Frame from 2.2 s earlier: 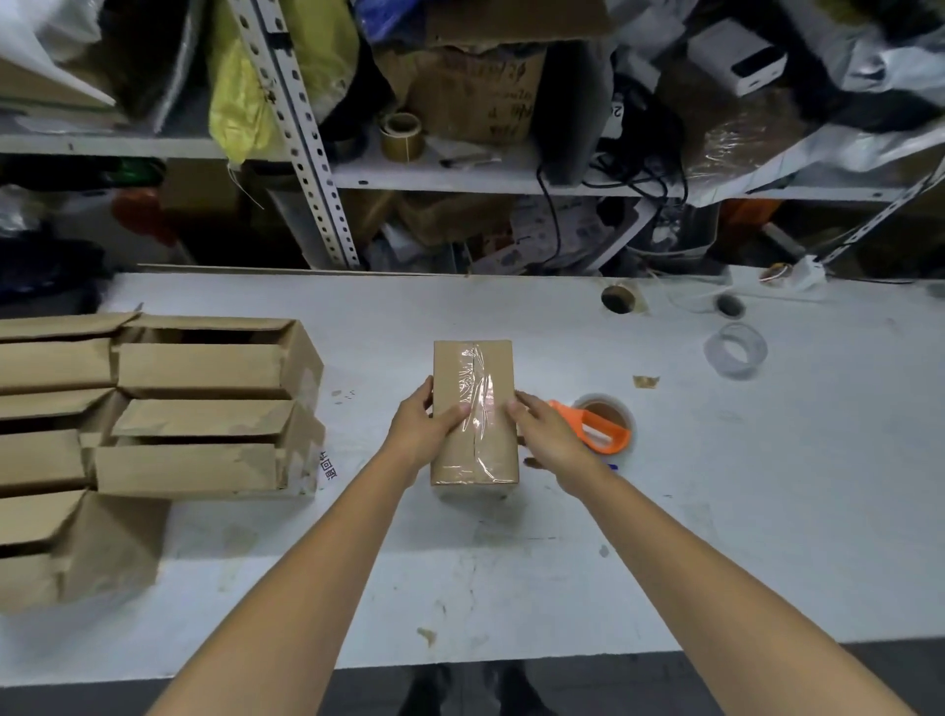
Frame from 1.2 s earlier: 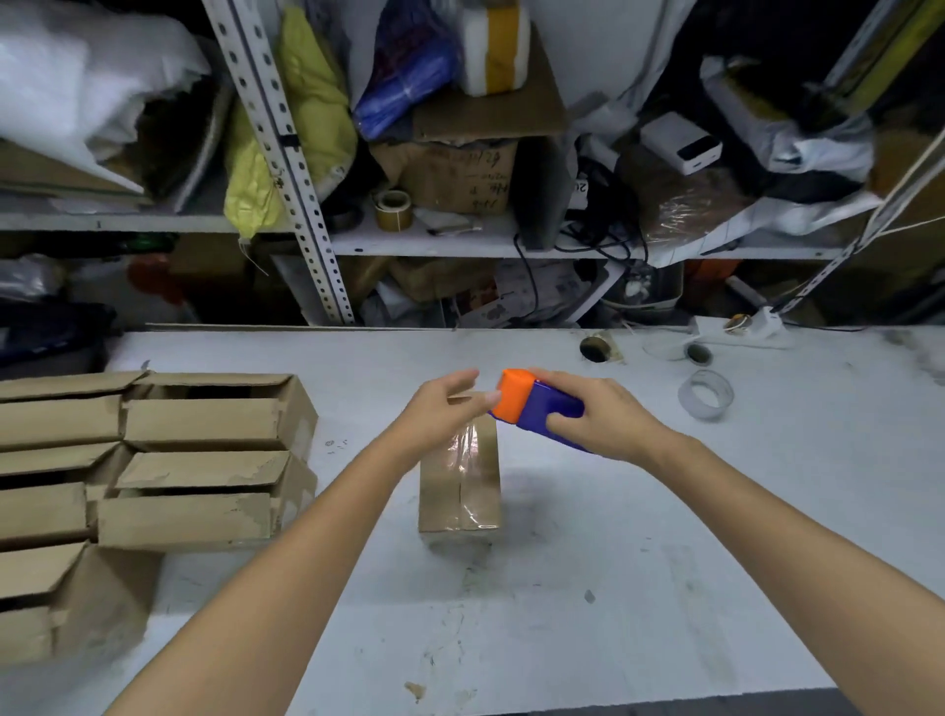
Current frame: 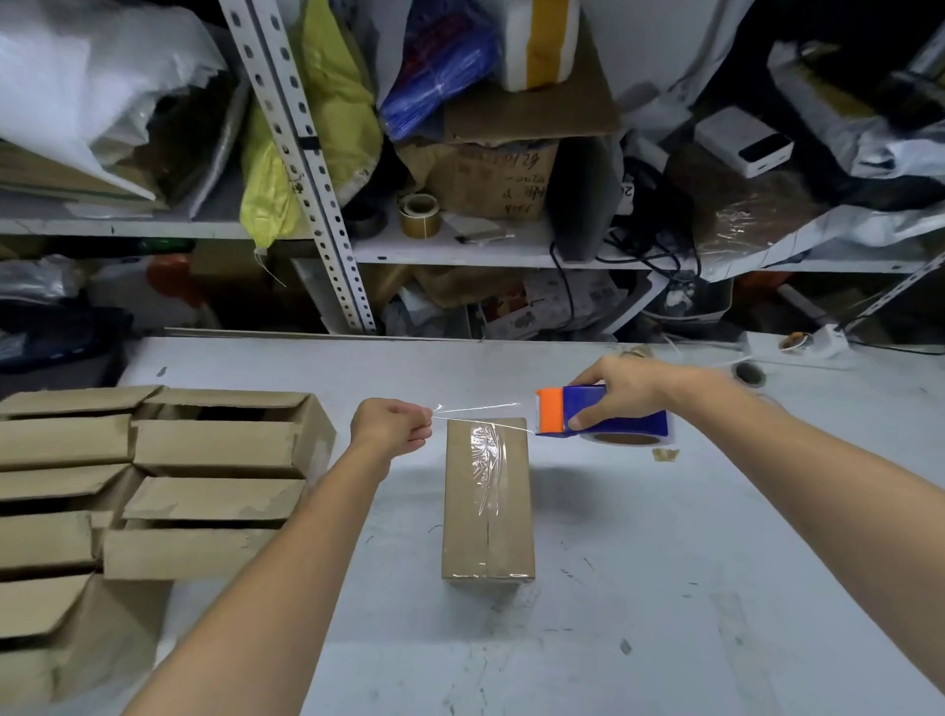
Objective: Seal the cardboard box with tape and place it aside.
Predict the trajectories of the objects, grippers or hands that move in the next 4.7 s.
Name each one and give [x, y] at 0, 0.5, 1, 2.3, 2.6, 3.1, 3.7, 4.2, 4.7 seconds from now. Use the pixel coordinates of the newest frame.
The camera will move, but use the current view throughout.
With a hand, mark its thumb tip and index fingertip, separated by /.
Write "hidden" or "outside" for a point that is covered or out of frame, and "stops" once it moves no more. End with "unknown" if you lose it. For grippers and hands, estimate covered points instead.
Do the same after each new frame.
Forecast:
small brown cardboard box: [487, 502] [487, 502] [477, 506] [482, 515] [463, 520] [491, 418] [457, 363] [455, 373] [466, 371]
orange and blue tape dispenser: [601, 413] [590, 426] [598, 448] [570, 481] [556, 513] [584, 564] stops
left hand: [425, 419]/[425, 421] [441, 422]/[442, 421] [461, 437]/[452, 427] [465, 444]/[455, 431] [442, 450]/[435, 432] [457, 347]/[411, 308] [466, 309]/[396, 256] [444, 314]/[384, 273] [474, 321]/[407, 275]
right hand: [567, 423]/[570, 387] [559, 434]/[566, 398] [565, 452]/[569, 416] [555, 483]/[567, 454] [555, 494]/[561, 461] [508, 325]/[523, 291] [500, 308]/[497, 263] [509, 300]/[499, 278] [500, 313]/[510, 278]

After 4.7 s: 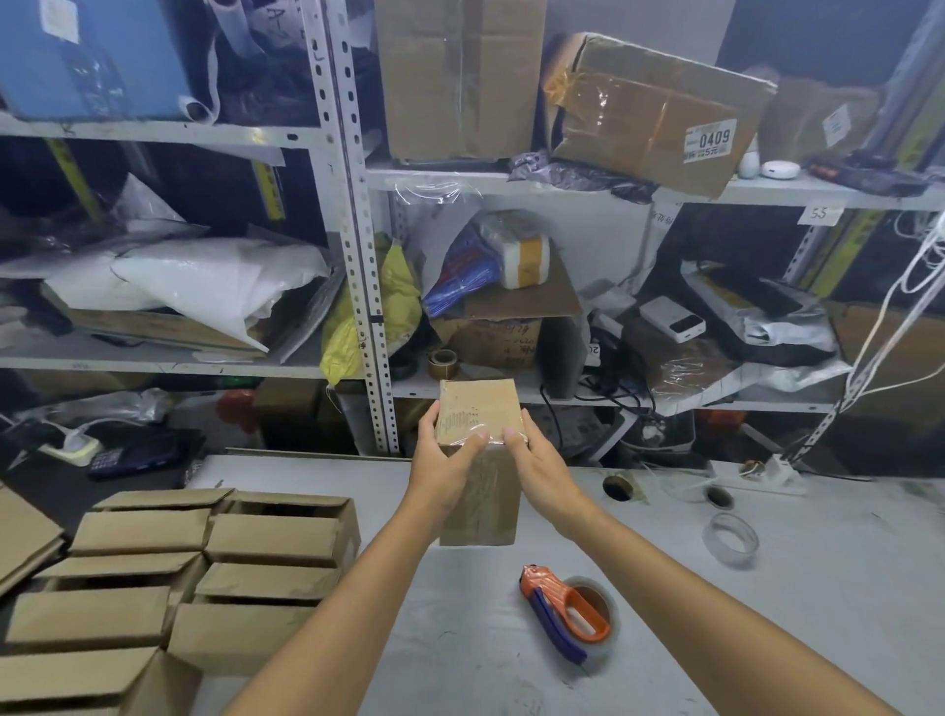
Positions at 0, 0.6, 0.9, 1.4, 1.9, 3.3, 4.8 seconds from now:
left hand: [485, 427]/[443, 400] [463, 417]/[439, 396] [452, 425]/[427, 403] [441, 408]/[453, 399] [426, 411]/[434, 398] [461, 442]/[414, 396] [458, 443]/[426, 429]
right hand: [502, 422]/[508, 403] [504, 419]/[496, 398] [503, 413]/[488, 406] [516, 419]/[509, 405] [505, 417]/[498, 400] [518, 440]/[523, 423] [515, 449]/[529, 446]

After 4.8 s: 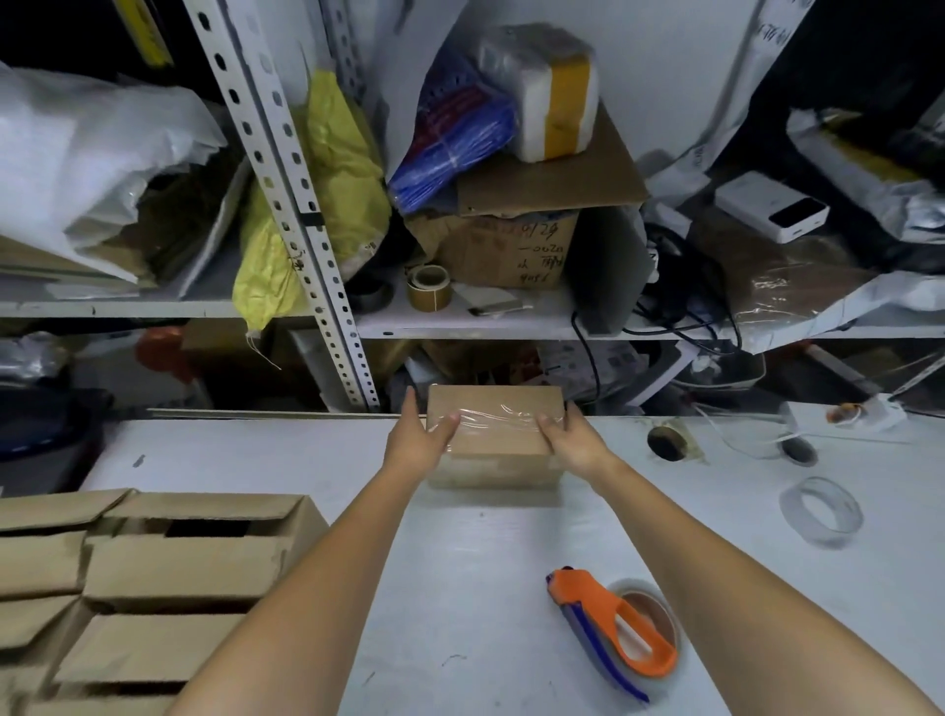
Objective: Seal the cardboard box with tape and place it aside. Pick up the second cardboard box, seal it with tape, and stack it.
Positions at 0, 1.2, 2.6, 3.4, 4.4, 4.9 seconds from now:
orange and blue tape dispenser: [616, 630] [616, 630] [616, 630] [621, 640] [634, 596] [497, 664]
small brown cardboard box: [165, 667] [189, 711] [438, 665] [494, 670] [494, 688] [493, 707]
left hand: [457, 408]/[410, 385] outside [318, 707]/[342, 681] [418, 678]/[415, 650] [415, 679]/[410, 650] [372, 656]/[379, 646]
right hand: [539, 411]/[556, 401] outside/[337, 669] [486, 694]/[508, 644] [606, 618]/[603, 611] [625, 634]/[631, 559] outside/[458, 627]

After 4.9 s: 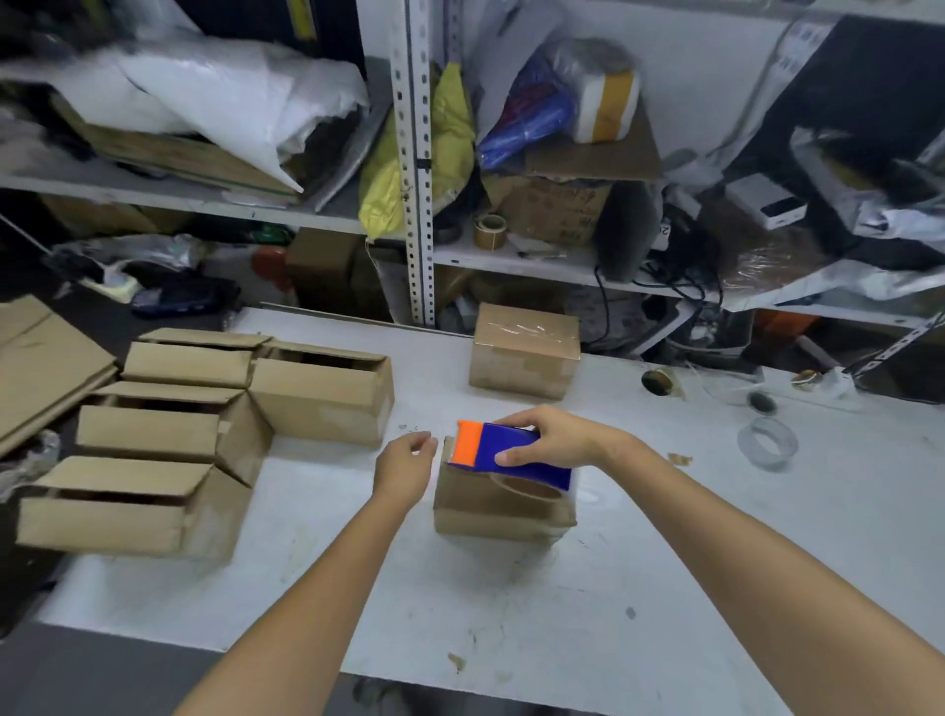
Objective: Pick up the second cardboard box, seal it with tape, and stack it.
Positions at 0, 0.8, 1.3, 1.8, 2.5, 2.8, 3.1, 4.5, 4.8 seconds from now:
orange and blue tape dispenser: [511, 458] [506, 460] [519, 458] [507, 463] [536, 466] [575, 475] [576, 474] [673, 490] [608, 493]
left hand: [434, 440]/[436, 442] [433, 455]/[436, 459] [399, 472]/[405, 474] [433, 475]/[437, 468] [451, 465]/[440, 454] [456, 469]/[441, 452] [487, 468]/[439, 434] [538, 463]/[528, 437] [538, 464]/[529, 438]
right hand: [494, 457]/[492, 424] [487, 464]/[481, 438] [497, 463]/[502, 440] [482, 468]/[492, 450] [512, 472]/[517, 444] [549, 483]/[552, 450] [552, 480]/[553, 447] [648, 495]/[647, 470] [595, 496]/[603, 484]

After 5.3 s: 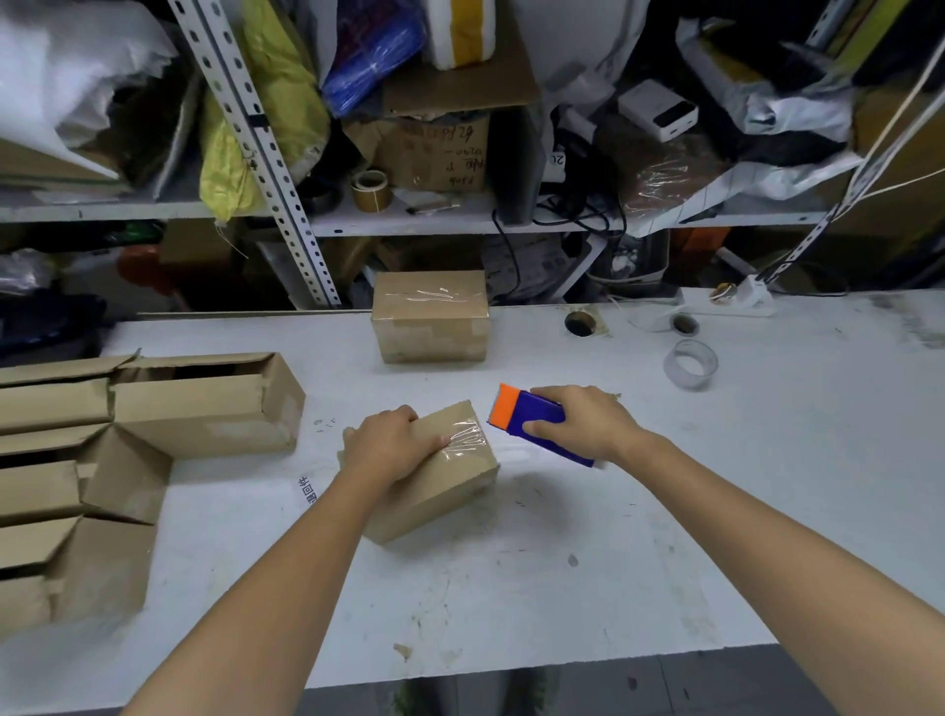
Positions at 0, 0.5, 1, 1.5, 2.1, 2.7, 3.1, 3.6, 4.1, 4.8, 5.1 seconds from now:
orange and blue tape dispenser: [543, 422] [490, 451] [490, 452] [466, 423] [519, 390] [507, 393] [514, 397] [543, 403] [502, 411] [530, 460] [523, 474]
small brown cardboard box: [419, 471] [419, 487] [440, 490] [444, 492] [444, 492] [444, 492] [444, 492] [434, 491] [438, 485] [422, 489] [425, 497]
left hand: [445, 429]/[418, 425] [413, 466]/[403, 466] [418, 472]/[405, 485] [405, 396]/[422, 406] [357, 406]/[362, 417] [364, 423]/[374, 426] [382, 418]/[350, 414] [407, 422]/[399, 421] [408, 419]/[402, 421] [385, 427]/[385, 432] [390, 430]/[390, 429]
right hand: [526, 424]/[535, 386] [477, 452]/[475, 410] [479, 453]/[470, 404] [458, 425]/[444, 374] [502, 395]/[492, 364] [487, 401]/[481, 372] [493, 405]/[488, 376] [527, 402]/[519, 381] [494, 416]/[483, 388] [522, 478]/[511, 436] [525, 486]/[509, 444]

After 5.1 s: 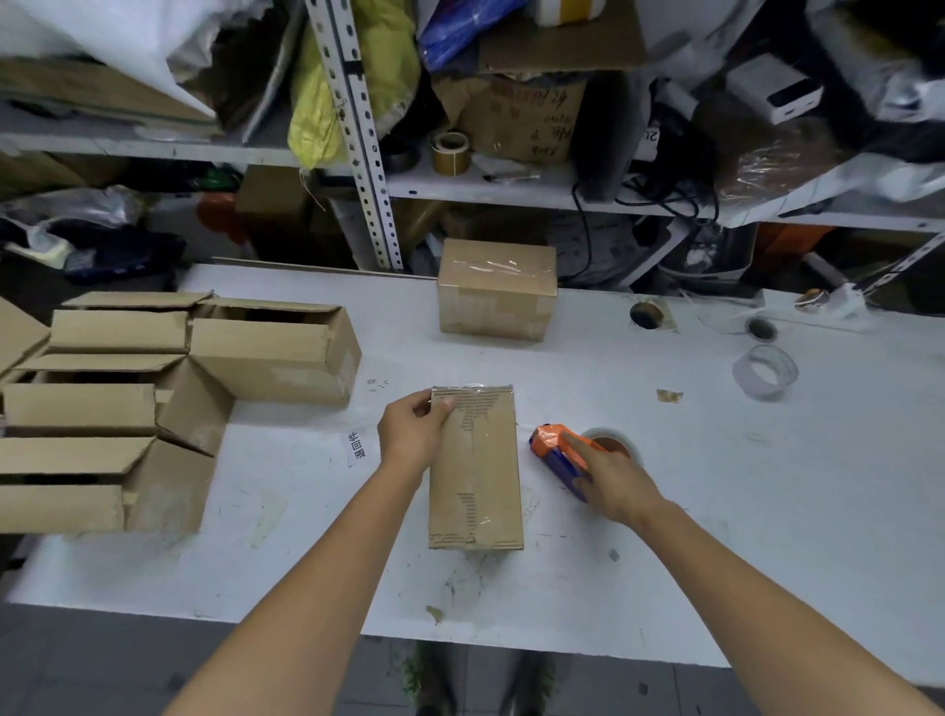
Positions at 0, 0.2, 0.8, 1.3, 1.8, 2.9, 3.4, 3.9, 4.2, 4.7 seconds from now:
small brown cardboard box: [475, 468] [480, 448] [475, 339] [476, 306] [483, 303] [494, 297] [479, 298] [492, 314] [499, 309] [486, 340]
left hand: [449, 396]/[451, 394] [455, 373]/[453, 368] [472, 240]/[421, 228] [480, 244]/[420, 205] [491, 244]/[423, 205] [463, 232]/[446, 201] [458, 242]/[419, 204] [492, 249]/[445, 206] [509, 274]/[470, 211] [514, 285]/[499, 245]
right hand: [576, 472]/[563, 428] [541, 384]/[552, 370] [496, 261]/[513, 218] [511, 238]/[524, 200] [530, 232]/[532, 211] [527, 236]/[525, 212] [516, 233]/[531, 202] [545, 251]/[546, 226] [578, 218]/[557, 244] [532, 257]/[522, 218]

